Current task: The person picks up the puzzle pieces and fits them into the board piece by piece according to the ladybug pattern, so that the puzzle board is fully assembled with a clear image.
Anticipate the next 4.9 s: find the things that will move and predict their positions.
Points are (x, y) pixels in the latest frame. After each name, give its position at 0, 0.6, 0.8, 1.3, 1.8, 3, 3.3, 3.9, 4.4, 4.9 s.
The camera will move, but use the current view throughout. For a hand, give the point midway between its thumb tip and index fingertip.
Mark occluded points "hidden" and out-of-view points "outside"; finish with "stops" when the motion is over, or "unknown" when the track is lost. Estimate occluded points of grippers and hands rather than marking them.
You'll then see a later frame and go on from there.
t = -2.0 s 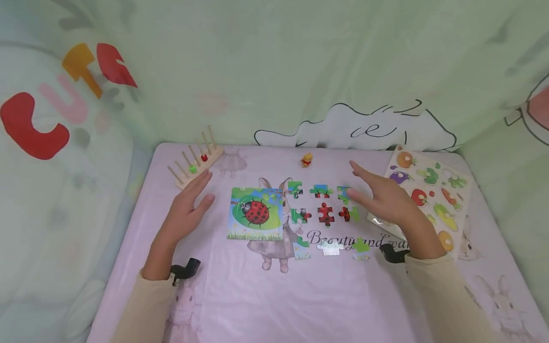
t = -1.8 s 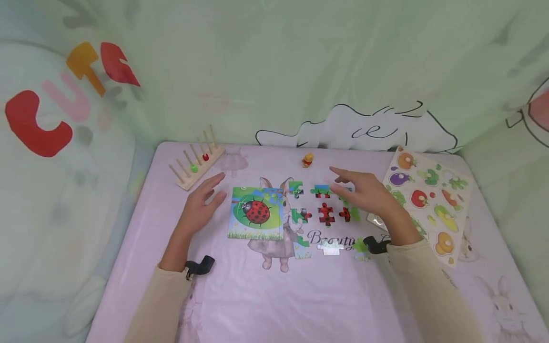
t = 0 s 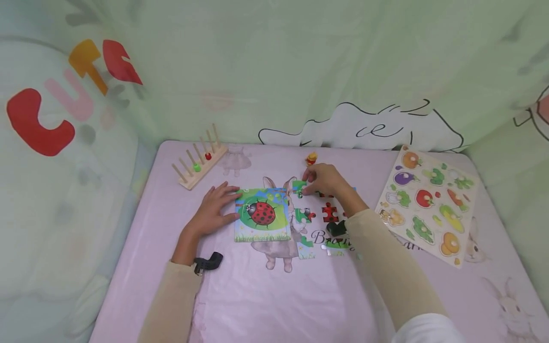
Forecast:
green corner puzzle piece: (299, 188) (299, 182) (295, 183) (278, 193) (260, 202) (247, 198) stops
right hand: (316, 186) (318, 182) (313, 181) (294, 187) (279, 194) (270, 196) stops

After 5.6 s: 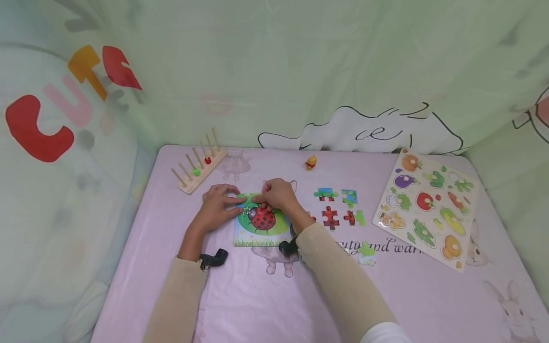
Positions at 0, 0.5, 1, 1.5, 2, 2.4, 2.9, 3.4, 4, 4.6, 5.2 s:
blue, green and red edge puzzle piece: (325, 193) (325, 193) (325, 193) (325, 193) (325, 194) (325, 194) (325, 193) (326, 193) (321, 193) (293, 195) (270, 197)
right hand: (271, 200) (273, 197) (303, 186) (333, 185) (342, 189) (342, 191) (342, 191) (345, 190) (341, 190) (313, 191) (290, 192)

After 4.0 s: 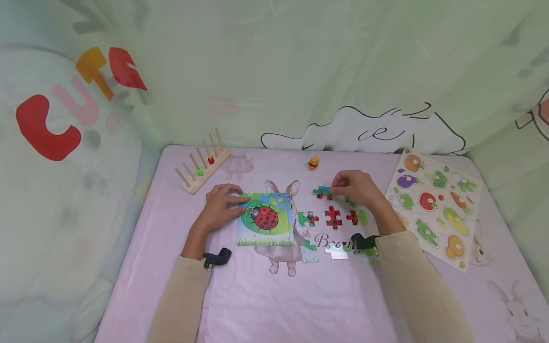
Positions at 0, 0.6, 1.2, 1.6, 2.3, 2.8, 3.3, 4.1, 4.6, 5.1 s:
blue, green and red edge puzzle piece: (323, 192) (295, 195) (273, 197) (267, 201) stops
left hand: (260, 203) (260, 204) (260, 203) (261, 203) (261, 204) (260, 203) (266, 195) (273, 201) stops
right hand: (344, 189) (315, 191) (292, 192) (285, 197) (284, 200) (290, 197) stops

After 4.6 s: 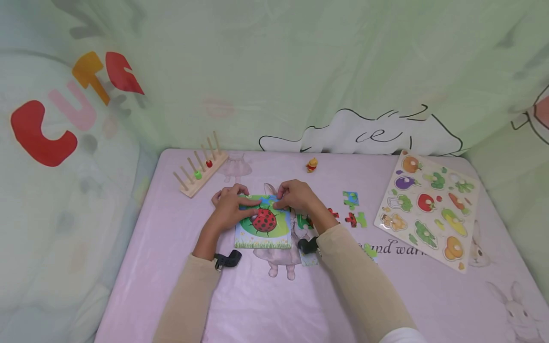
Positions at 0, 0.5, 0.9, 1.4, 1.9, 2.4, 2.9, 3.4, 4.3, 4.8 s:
blue and green corner puzzle piece: (351, 198) (351, 198) (351, 198) (351, 198) (351, 198) (351, 198) (350, 198) (350, 198) (329, 198) (306, 198)
right hand: (290, 203) (290, 203) (290, 203) (295, 200) (326, 196) (356, 193) (363, 197) (364, 198) (343, 191) (321, 193)

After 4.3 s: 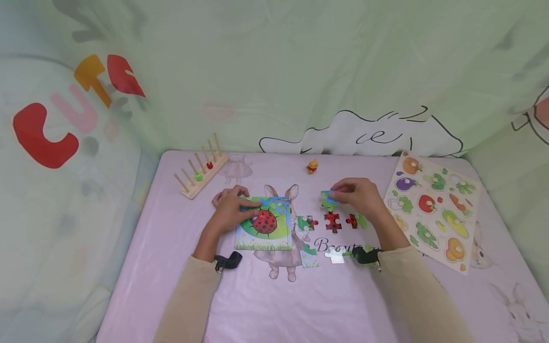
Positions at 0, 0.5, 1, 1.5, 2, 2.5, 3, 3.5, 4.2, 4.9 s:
blue and green corner puzzle piece: (329, 199) (306, 199) (285, 202) (278, 205) stops
left hand: (273, 207) (273, 207) (273, 207) (272, 207) (272, 207) (273, 207) (280, 205) (287, 206) stops
right hand: (343, 192) (321, 194) (302, 196) (296, 201) stops

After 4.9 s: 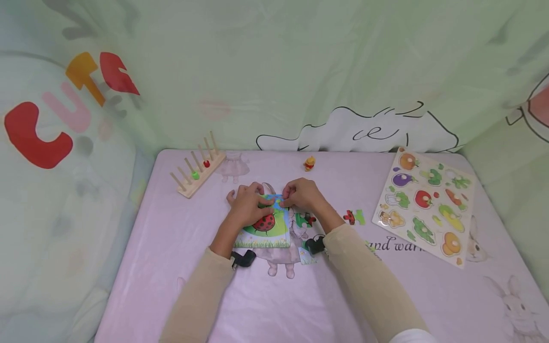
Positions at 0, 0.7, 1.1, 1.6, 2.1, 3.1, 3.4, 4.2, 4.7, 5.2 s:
green puzzle piece with ladybug face: (305, 219) (305, 219) (305, 219) (305, 219) (304, 219) (283, 207) (270, 211) (256, 216) stops
left hand: (287, 204) (262, 209) (258, 216) (261, 216) (265, 214) (265, 213) stops
right hand: (296, 202) (296, 202) (296, 202) (313, 210) (321, 218) (302, 204) (291, 207) (277, 213) (275, 212) (278, 209)

